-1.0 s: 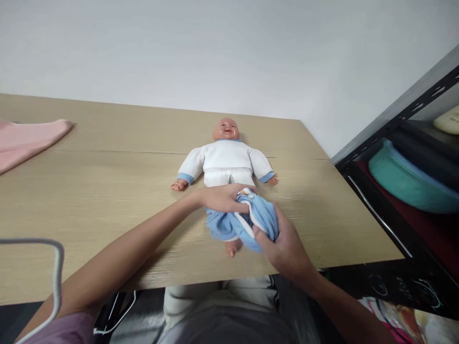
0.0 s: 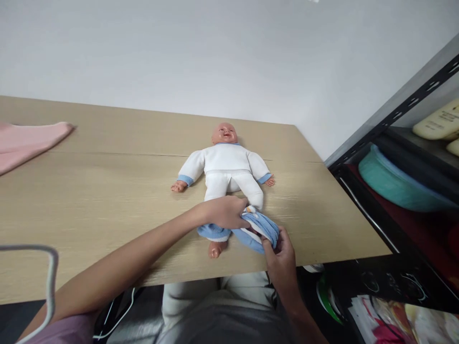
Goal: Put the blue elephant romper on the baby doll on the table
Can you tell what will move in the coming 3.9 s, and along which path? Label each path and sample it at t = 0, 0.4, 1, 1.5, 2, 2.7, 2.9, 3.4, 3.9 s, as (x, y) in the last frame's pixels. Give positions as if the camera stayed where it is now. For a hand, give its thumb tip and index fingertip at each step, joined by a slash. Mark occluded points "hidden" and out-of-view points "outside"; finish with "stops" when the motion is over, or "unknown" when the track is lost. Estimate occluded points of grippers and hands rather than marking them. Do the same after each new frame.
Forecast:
blue elephant romper: (247, 230) (244, 227) (238, 212) (233, 211) (230, 200) (229, 192) (228, 193) (229, 190) (227, 193)
left hand: (249, 225)/(248, 216) (247, 224)/(250, 219) (238, 212)/(240, 202) (222, 213)/(220, 192) (209, 186)/(210, 182) (207, 170)/(205, 175) (208, 170)/(206, 174) (215, 166)/(211, 168) (201, 172)/(198, 174)
right hand: (262, 235)/(264, 229) (258, 232)/(267, 216) (257, 217)/(258, 211) (259, 222)/(257, 209) (249, 181)/(253, 182) (250, 169)/(248, 169) (250, 172)/(250, 173) (240, 165)/(243, 166) (250, 169)/(248, 170)

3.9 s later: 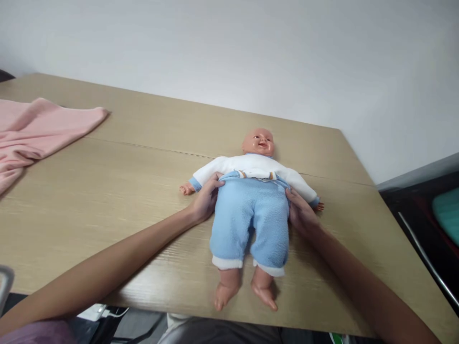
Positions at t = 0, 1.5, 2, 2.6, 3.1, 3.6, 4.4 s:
left hand: (227, 183)/(223, 183) (225, 190)/(226, 190) (227, 180)/(225, 181) (224, 177)/(225, 180) (224, 174)/(221, 177) (222, 171)/(221, 177) (219, 178)/(219, 179)
right hand: (285, 188)/(278, 185) (288, 192)/(280, 198) (285, 191)/(277, 190) (288, 191)/(283, 190) (291, 185)/(289, 192) (289, 184)/(287, 193) unknown

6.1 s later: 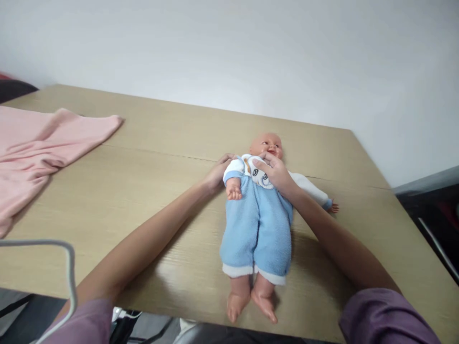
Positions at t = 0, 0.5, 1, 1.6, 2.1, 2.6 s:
right hand: (251, 159)/(258, 164) (258, 159)/(265, 164) (263, 158)/(268, 164) (260, 158)/(267, 164) (272, 167)/(278, 171) (310, 208)/(314, 194)

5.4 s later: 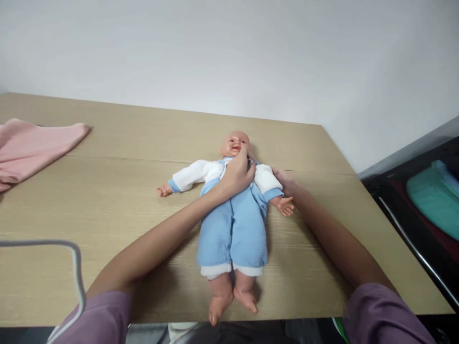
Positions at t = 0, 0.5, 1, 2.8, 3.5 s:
left hand: (252, 163)/(252, 160) (251, 163)/(252, 160) (246, 165)/(251, 160) (264, 183)/(264, 181) (269, 181)/(275, 169)

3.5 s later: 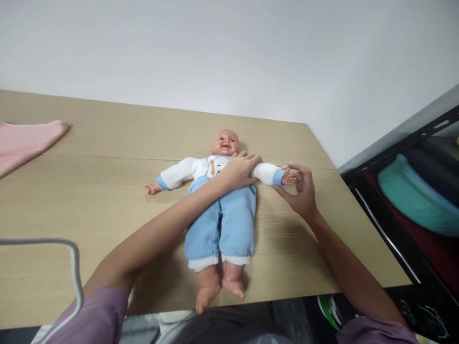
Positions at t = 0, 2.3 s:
blue elephant romper: (222, 209) (173, 188)
right hand: (276, 186)/(290, 165) (207, 180)/(212, 183)

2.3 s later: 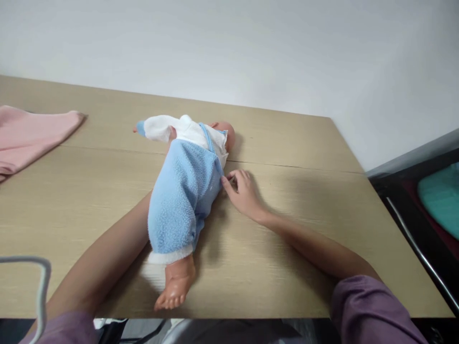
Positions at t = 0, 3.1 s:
blue elephant romper: (186, 186) (215, 199)
right hand: (222, 179)/(227, 183) (255, 200)/(254, 199)

